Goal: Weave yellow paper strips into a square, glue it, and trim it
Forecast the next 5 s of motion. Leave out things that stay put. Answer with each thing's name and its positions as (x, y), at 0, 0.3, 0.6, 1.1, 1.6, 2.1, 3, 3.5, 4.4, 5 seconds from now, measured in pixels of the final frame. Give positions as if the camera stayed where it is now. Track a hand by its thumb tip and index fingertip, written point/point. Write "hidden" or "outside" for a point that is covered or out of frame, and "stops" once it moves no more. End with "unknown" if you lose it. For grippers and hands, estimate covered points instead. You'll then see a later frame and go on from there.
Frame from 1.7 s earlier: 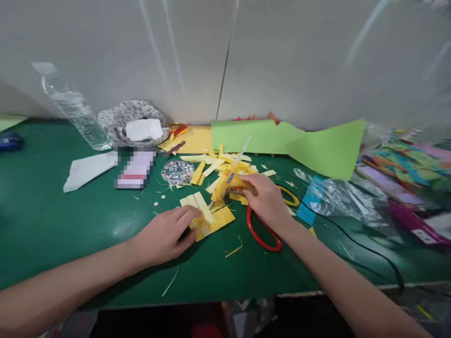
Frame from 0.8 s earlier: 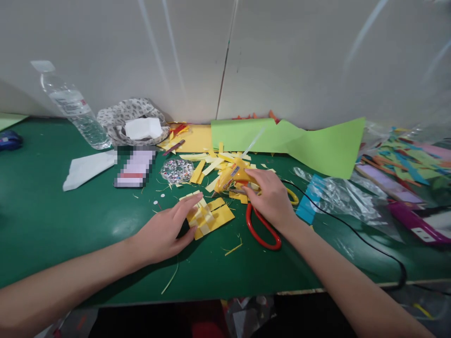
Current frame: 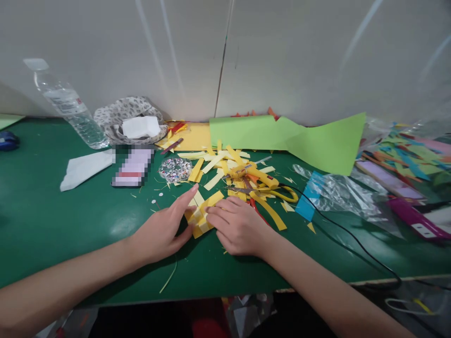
left hand: (192, 224)/(196, 188) (190, 224)/(198, 191) (189, 226)/(198, 193) (190, 221)/(203, 202) (192, 225)/(204, 219) (196, 231)/(204, 227) (197, 231)/(210, 224) (198, 231)/(211, 223) (194, 230)/(208, 219) (195, 231)/(209, 226)
right hand: (216, 225)/(208, 224) (215, 221)/(211, 218) (225, 214)/(212, 207) (241, 196)/(232, 200) (234, 195)/(232, 197) (227, 219)/(217, 218) (249, 181)/(257, 170) (233, 182)/(237, 185) (279, 163)/(288, 157) (253, 179)/(264, 166)

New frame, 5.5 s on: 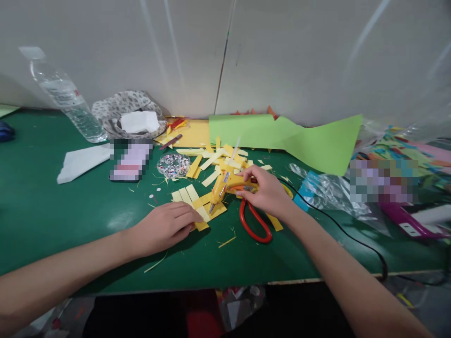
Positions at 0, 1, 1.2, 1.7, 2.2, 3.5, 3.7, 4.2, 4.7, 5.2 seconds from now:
yellow hot glue gun: (226, 182) (225, 180) (225, 180) (223, 181) (223, 181) (244, 172) (249, 171) stops
right hand: (239, 191)/(246, 183) (245, 184)/(253, 193) (246, 182)/(255, 192) (244, 184)/(252, 194) (243, 185)/(250, 195) (245, 176)/(245, 175) (230, 188)/(234, 194) (214, 204)/(229, 206) (209, 216)/(228, 212) (215, 198)/(216, 202)

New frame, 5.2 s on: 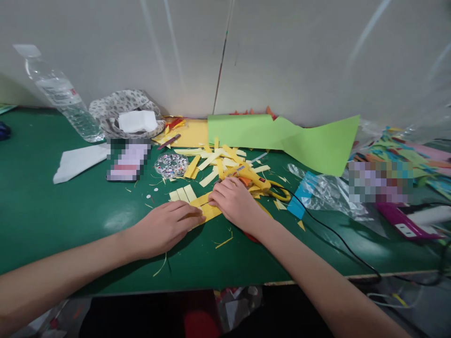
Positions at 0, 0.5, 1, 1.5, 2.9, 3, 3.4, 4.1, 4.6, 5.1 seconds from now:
woven yellow paper strips: (197, 207) (199, 206) (200, 194) (200, 204) (196, 198) (195, 198) (195, 202) (193, 193) (191, 190) (188, 183)
left hand: (190, 226)/(207, 220) (190, 228)/(197, 219) (175, 199)/(183, 204) (188, 205)/(190, 194) (184, 201)/(185, 190) (184, 200)/(184, 189) (183, 204)/(186, 193) (179, 197)/(179, 183) (179, 195)/(178, 182) (173, 189)/(171, 174)
right hand: (212, 198)/(213, 202) (215, 196)/(217, 201) (244, 169)/(245, 172) (208, 195)/(219, 174) (210, 187)/(221, 172) (225, 176)/(236, 169) (192, 211)/(208, 174) (226, 173)/(229, 173) (196, 205)/(201, 201) (209, 203)/(212, 204)

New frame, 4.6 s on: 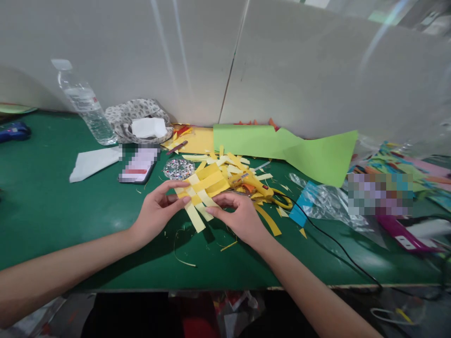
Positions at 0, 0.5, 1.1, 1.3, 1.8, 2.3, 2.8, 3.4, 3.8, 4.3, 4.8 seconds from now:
woven yellow paper strips: (200, 193) (198, 187) (196, 185) (200, 192) (210, 212) (209, 215) stops
left hand: (189, 198)/(188, 185) (184, 192)/(182, 178) (184, 190)/(181, 176) (187, 196)/(186, 182) (198, 215)/(205, 200) (194, 220)/(207, 213) (195, 224)/(209, 208) (195, 223)/(206, 213) (195, 224)/(205, 217) (194, 224)/(203, 221) (196, 224)/(208, 214)
right hand: (205, 208)/(209, 204) (218, 206)/(219, 207) (227, 198)/(227, 190) (228, 188)/(232, 194) (236, 185)/(236, 180) (221, 200)/(220, 217) (220, 215)/(222, 214) (219, 213)/(219, 215) (223, 213)/(216, 215) (226, 211)/(218, 213) (230, 204)/(224, 204)

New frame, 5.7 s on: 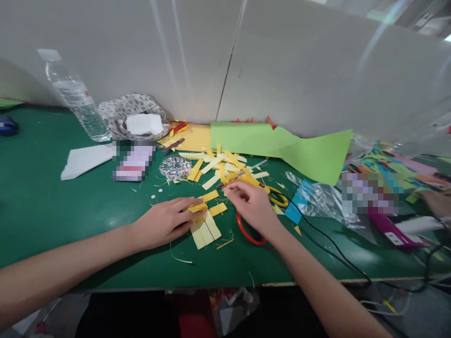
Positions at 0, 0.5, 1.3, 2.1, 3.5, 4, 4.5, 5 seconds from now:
yellow hot glue gun: (246, 177) (246, 177) (246, 177) (244, 173) (228, 180) stops
right hand: (226, 190)/(225, 193) (211, 206)/(218, 212) (215, 220)/(200, 192) (246, 181)/(253, 167) (237, 188)/(236, 176) stops

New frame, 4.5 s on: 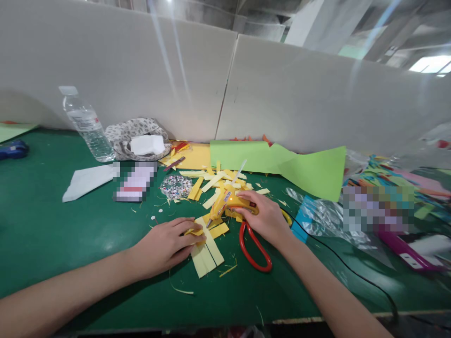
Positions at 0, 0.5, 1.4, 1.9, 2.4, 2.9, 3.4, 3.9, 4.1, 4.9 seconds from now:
yellow hot glue gun: (228, 199) (229, 199) (243, 190) (246, 193) stops
left hand: (192, 246)/(207, 240) (192, 245)/(207, 239) (191, 248)/(208, 239) (191, 248)/(206, 241) (191, 248)/(205, 241) (192, 243)/(205, 237) (190, 245)/(204, 243) (191, 244)/(198, 241) stops
right hand: (239, 206)/(235, 193) (238, 206)/(237, 194) (248, 200)/(254, 189) (236, 209)/(230, 196) (221, 238)/(210, 224) (212, 260)/(207, 235) (208, 233)/(209, 237) (202, 263)/(204, 240) (199, 267)/(201, 244) (208, 239)/(202, 231)

